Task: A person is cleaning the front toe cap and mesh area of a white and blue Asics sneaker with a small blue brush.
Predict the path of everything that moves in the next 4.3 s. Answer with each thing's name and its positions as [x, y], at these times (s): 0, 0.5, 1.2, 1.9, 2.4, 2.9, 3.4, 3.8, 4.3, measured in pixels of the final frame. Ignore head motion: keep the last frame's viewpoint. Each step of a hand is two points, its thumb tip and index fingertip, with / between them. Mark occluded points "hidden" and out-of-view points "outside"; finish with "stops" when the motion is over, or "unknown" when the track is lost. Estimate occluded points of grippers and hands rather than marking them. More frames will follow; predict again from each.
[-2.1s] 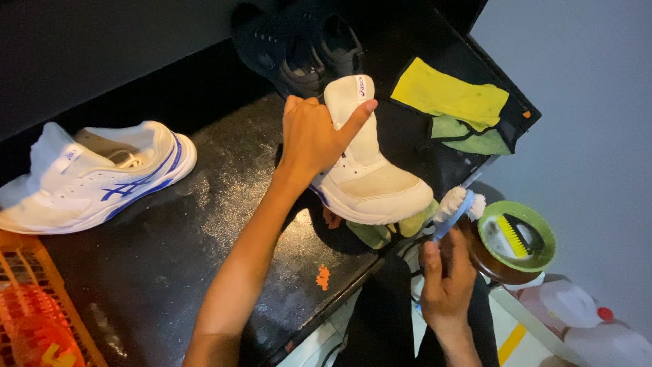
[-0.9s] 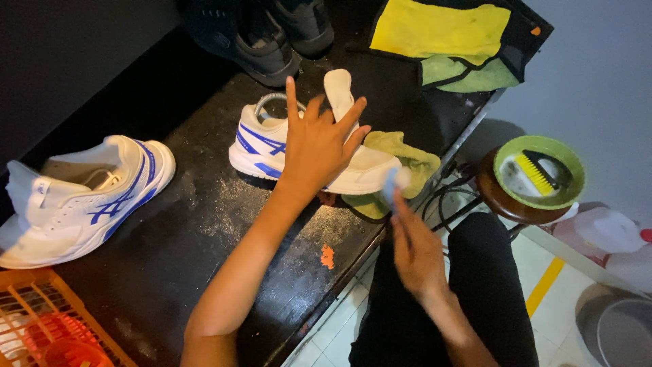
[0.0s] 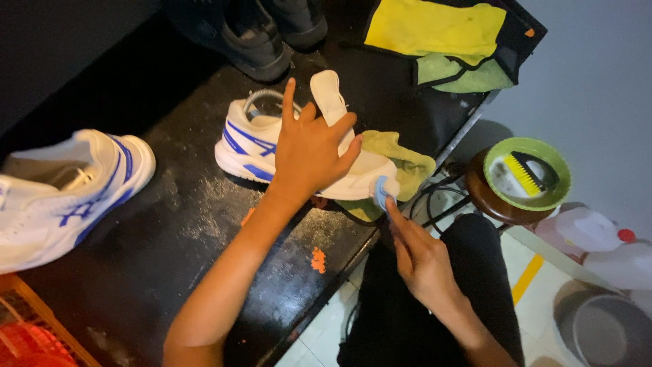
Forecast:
white and blue Asics sneaker: [308, 153] [303, 155] [298, 157] [295, 156] [299, 153] [305, 153] [311, 149] [315, 153] [315, 156]
small blue brush with white bristles: [389, 212] [400, 203] [374, 212] [396, 192] [387, 210] [392, 199] [403, 187] [407, 193] [395, 200]
left hand: [361, 135]/[352, 123] [356, 134]/[348, 121] [348, 132]/[339, 126] [343, 131]/[332, 127] [347, 128]/[337, 124] [354, 128]/[344, 118] [357, 127]/[350, 116] [359, 127]/[352, 117] [357, 131]/[349, 122]
right hand: [396, 239]/[391, 202] [402, 221]/[401, 183] [394, 237]/[381, 194] [405, 214]/[397, 174] [399, 234]/[388, 198] [408, 231]/[394, 189] [411, 213]/[403, 173] [415, 220]/[406, 183] [407, 223]/[392, 188]

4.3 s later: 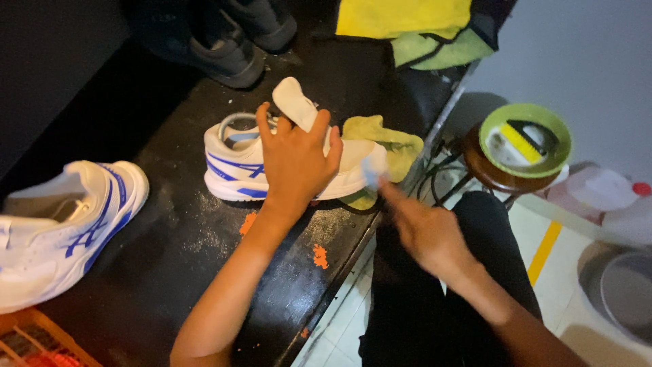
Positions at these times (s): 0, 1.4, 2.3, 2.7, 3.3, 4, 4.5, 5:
small blue brush with white bristles: [383, 193] [385, 197] [391, 184] [375, 200] [354, 212] [368, 196] [359, 215] [388, 190]
right hand: [398, 214]/[379, 182] [388, 218]/[377, 178] [399, 207]/[388, 170] [393, 230]/[375, 192] [369, 241]/[353, 206] [383, 221]/[363, 182] [370, 239]/[354, 206] [389, 209]/[387, 171]

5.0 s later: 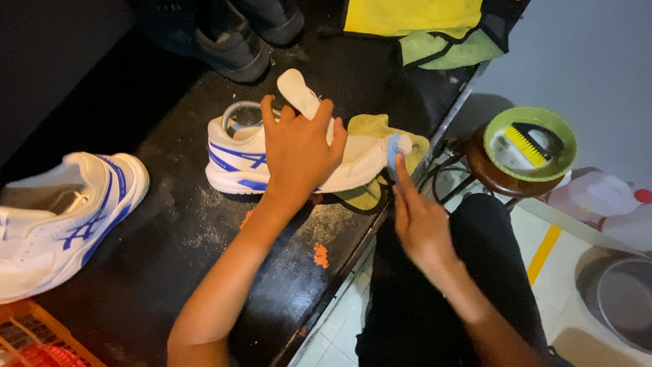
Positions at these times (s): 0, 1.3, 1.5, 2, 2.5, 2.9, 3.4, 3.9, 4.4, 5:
white and blue Asics sneaker: [300, 153] [301, 147] [304, 148] [309, 149] [307, 152] [303, 151] [290, 148] [283, 151] [281, 145] [285, 136]
small blue brush with white bristles: [398, 179] [397, 180] [403, 174] [460, 137] [432, 131] [408, 157] [486, 181] [388, 139] [369, 206] [426, 194]
olive green cloth: [382, 151] [382, 151] [382, 151] [382, 151] [390, 163] [381, 172] [410, 180] [377, 141] [341, 186] [371, 189]
left hand: [336, 121]/[327, 112] [339, 116]/[331, 107] [342, 116]/[331, 106] [346, 111]/[334, 102] [344, 112]/[334, 102] [341, 111]/[331, 106] [316, 98]/[302, 96] [320, 106]/[310, 101] [312, 99]/[298, 98] [293, 94]/[288, 91]
right hand: [400, 199]/[398, 161] [398, 200]/[395, 165] [406, 196]/[403, 160] [431, 148]/[453, 126] [422, 129]/[417, 121] [400, 159]/[393, 149] [469, 174]/[453, 172] [381, 142]/[371, 149] [345, 205]/[329, 214] [404, 188]/[389, 184]

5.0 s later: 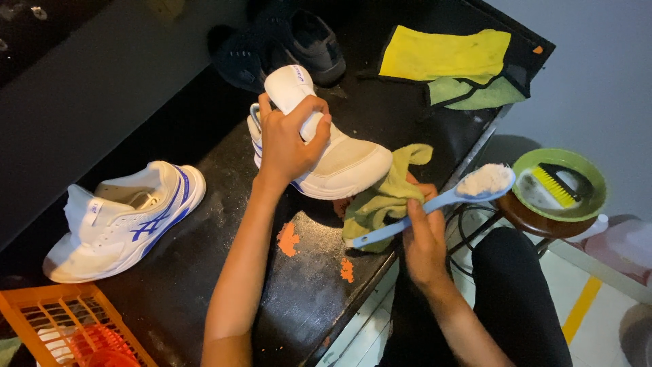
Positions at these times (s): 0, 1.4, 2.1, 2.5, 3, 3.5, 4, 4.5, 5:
white and blue Asics sneaker: [318, 151] [315, 147] [338, 158] [339, 161] [336, 155] [346, 154] [320, 157] stops
small blue brush with white bristles: [433, 206] [400, 249] [472, 243] [448, 214] [426, 170] [419, 196] [386, 210] [393, 241] [395, 232]
olive green cloth: [385, 199] [367, 222] [414, 196] [400, 197] [390, 210] stops
left hand: [328, 118]/[324, 117] [312, 111]/[315, 113] [348, 122]/[349, 129] [351, 123]/[349, 131] [350, 122]/[347, 127] [365, 144]/[352, 142] [353, 163]/[305, 129] [344, 167]/[341, 144] [345, 176]/[340, 149]
right hand: [414, 199]/[401, 197] [374, 250]/[364, 239] [435, 234]/[415, 244] [420, 210]/[408, 216] [418, 173]/[412, 169] [411, 199]/[396, 186] [377, 211]/[381, 191] [393, 255]/[389, 224] [393, 242]/[387, 210]

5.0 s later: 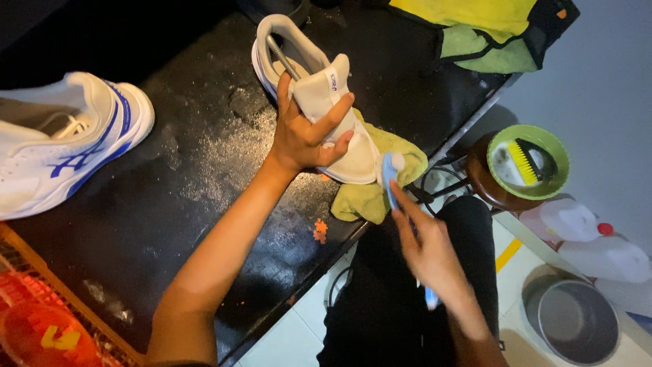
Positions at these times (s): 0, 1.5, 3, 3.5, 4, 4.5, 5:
white and blue Asics sneaker: [318, 104] [344, 99] [347, 104] [339, 105] stops
small blue brush with white bristles: [398, 207] [414, 162] [408, 171] [399, 193] [402, 210] [398, 219] [406, 224]
left hand: [350, 133]/[350, 99] [362, 136]/[364, 101] stops
right hand: [395, 218]/[393, 181] [412, 156]/[393, 131] [404, 167]/[393, 138] [398, 192]/[390, 163] [403, 209]/[399, 175] [398, 224]/[392, 197] [402, 230]/[398, 198]

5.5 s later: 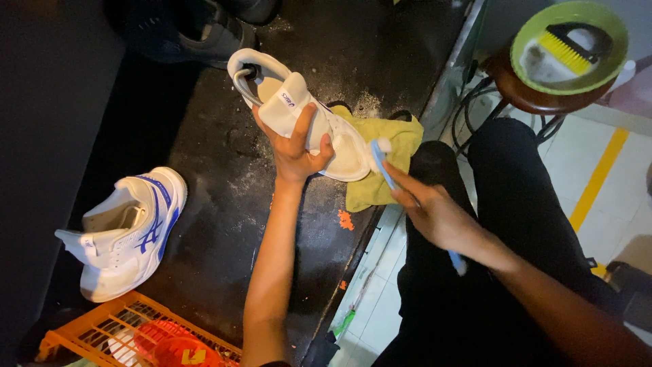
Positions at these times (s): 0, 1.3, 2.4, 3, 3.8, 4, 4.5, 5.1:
white and blue Asics sneaker: [300, 118] [300, 119] [291, 124] [295, 124] [295, 123] [295, 122] [289, 126] [283, 127]
small blue brush with white bristles: [402, 194] [387, 163] [344, 141] [359, 149] [347, 137] [376, 169] [359, 174] [344, 145]
left hand: [329, 135]/[316, 107] [329, 139]/[314, 108] [323, 144]/[308, 112] [323, 144]/[309, 111] [324, 138]/[308, 107] [325, 140]/[310, 108] [321, 144]/[306, 114] [316, 142]/[299, 111]
right hand: [399, 195]/[383, 171] [379, 154]/[359, 131] [343, 141]/[323, 117] [355, 147]/[333, 119] [338, 131]/[316, 108] [365, 161]/[341, 133] [334, 147]/[313, 118] [336, 142]/[314, 114]

